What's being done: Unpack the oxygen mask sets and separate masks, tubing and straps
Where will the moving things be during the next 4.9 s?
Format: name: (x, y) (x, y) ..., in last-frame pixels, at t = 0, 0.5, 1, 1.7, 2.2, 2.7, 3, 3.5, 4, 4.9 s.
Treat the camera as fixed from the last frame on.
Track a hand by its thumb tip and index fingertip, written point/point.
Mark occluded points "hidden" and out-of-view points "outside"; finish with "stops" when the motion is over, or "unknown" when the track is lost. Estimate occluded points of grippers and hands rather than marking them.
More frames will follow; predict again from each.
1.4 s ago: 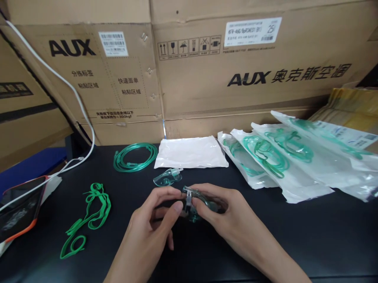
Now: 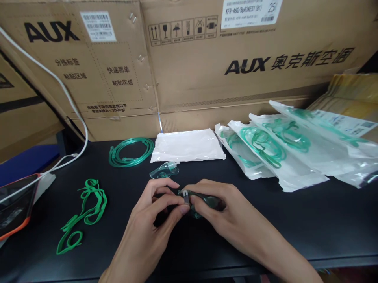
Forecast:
clear green oxygen mask: (202, 203) (203, 210) (194, 205) (191, 205) (205, 246) (208, 279) (212, 280) (219, 232) (175, 200) (157, 199)
small metal nose clip: (186, 197) (186, 204) (180, 205) (178, 205) (127, 237) (132, 227) (132, 223) (125, 225) stops
left hand: (182, 204)/(188, 206) (180, 207)/(189, 194) (179, 211)/(186, 192) (178, 211)/(186, 195) (132, 235)/(136, 228) (128, 232)/(135, 214) (129, 222)/(136, 221) (155, 183)/(160, 168) (162, 176)/(164, 164) (154, 175)/(162, 164)
right hand: (191, 197)/(174, 200) (188, 196)/(182, 202) (188, 220)/(188, 200) (188, 212)/(186, 199) (200, 228)/(197, 215) (197, 226)/(196, 210) (198, 226)/(195, 203) (193, 184)/(190, 168) (173, 176)/(172, 164) (164, 178)/(163, 165)

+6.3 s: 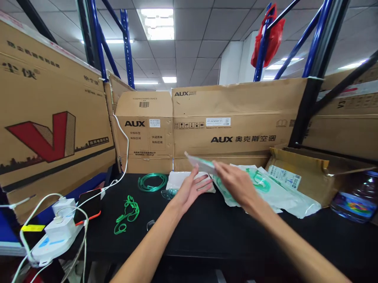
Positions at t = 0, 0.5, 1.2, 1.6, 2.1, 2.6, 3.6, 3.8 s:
white and clear plastic pouch: (204, 164) (189, 172) (194, 176) (192, 179) (188, 171) (192, 177) (192, 180) (192, 180)
coiled green oxygen tubing: (206, 164) (193, 171) (200, 178) (199, 179) (258, 161) (230, 189) (218, 231) (213, 230)
clear green oxygen mask: hidden (179, 164) (187, 166) (187, 170) (243, 184) (227, 192) (198, 219) (194, 222)
green elastic strap: hidden (178, 162) (187, 163) (183, 167) (239, 180) (213, 192) (193, 221) (190, 221)
left hand: (197, 167)/(206, 171) (177, 164)/(181, 165) (184, 169)/(185, 168) (170, 168)/(170, 173) (168, 169)/(167, 169) (188, 174)/(187, 170) (206, 230)/(202, 204) (204, 249)/(203, 215)
right hand: (221, 172)/(213, 163) (215, 171)/(215, 168) (209, 178)/(206, 178) (211, 175)/(209, 175) (278, 161)/(280, 164) (247, 184)/(248, 186) (228, 216)/(223, 209) (229, 217)/(224, 209)

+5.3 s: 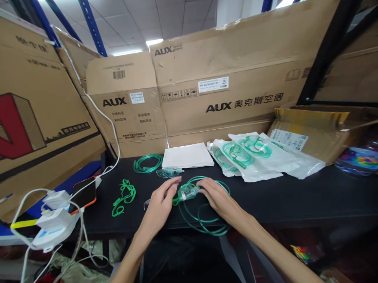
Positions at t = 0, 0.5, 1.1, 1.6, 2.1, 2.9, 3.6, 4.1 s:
coiled green oxygen tubing: (205, 206) (205, 208) (202, 209) (200, 208) (202, 206) (201, 202) (203, 201) (200, 198)
clear green oxygen mask: (188, 193) (189, 203) (186, 203) (177, 205) (181, 212) (171, 195) (184, 184) (184, 184)
green elastic strap: (176, 201) (176, 209) (186, 206) (177, 200) (180, 214) (168, 187) stops
left hand: (177, 185)/(183, 179) (197, 193)/(194, 199) (183, 205)/(184, 200) (182, 198)/(177, 205) (179, 210)/(179, 205) (176, 184)/(177, 180) (200, 196)/(204, 198) (189, 179)/(196, 183)
right hand: (201, 189)/(194, 189) (200, 193)/(194, 197) (194, 196)/(187, 202) (187, 199)/(188, 198) (191, 195)/(191, 193) (220, 218)/(211, 204) (229, 203)/(222, 199) (221, 200)/(211, 188)

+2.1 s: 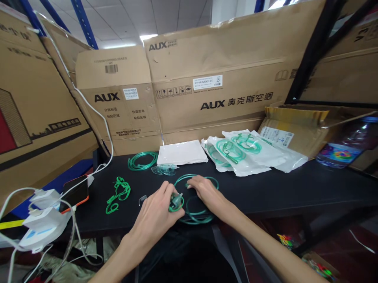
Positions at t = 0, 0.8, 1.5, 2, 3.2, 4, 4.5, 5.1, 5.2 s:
coiled green oxygen tubing: (196, 200) (196, 195) (197, 193) (194, 191) (211, 198) (234, 193) (228, 203) (228, 193) (234, 191)
clear green oxygen mask: (175, 202) (166, 188) (178, 174) stops
green elastic strap: (175, 207) (164, 182) (165, 183) (165, 183) (165, 183) (194, 177) (192, 186) (198, 194) (202, 195)
left hand: (174, 204)/(174, 199) (171, 178)/(172, 175) (194, 189)/(198, 191) (184, 172)/(190, 176) (207, 230)/(209, 215) (189, 196)/(191, 188) (198, 181)/(201, 178) (197, 176)/(204, 174) (202, 179)/(208, 176)
right hand: (186, 190)/(186, 187) (213, 209)/(205, 196) (222, 194)/(215, 191) (214, 192)/(204, 181) (218, 206)/(212, 212) (242, 197)/(239, 212) (243, 194)/(247, 216) (246, 176)/(241, 180) (249, 168)/(244, 172)

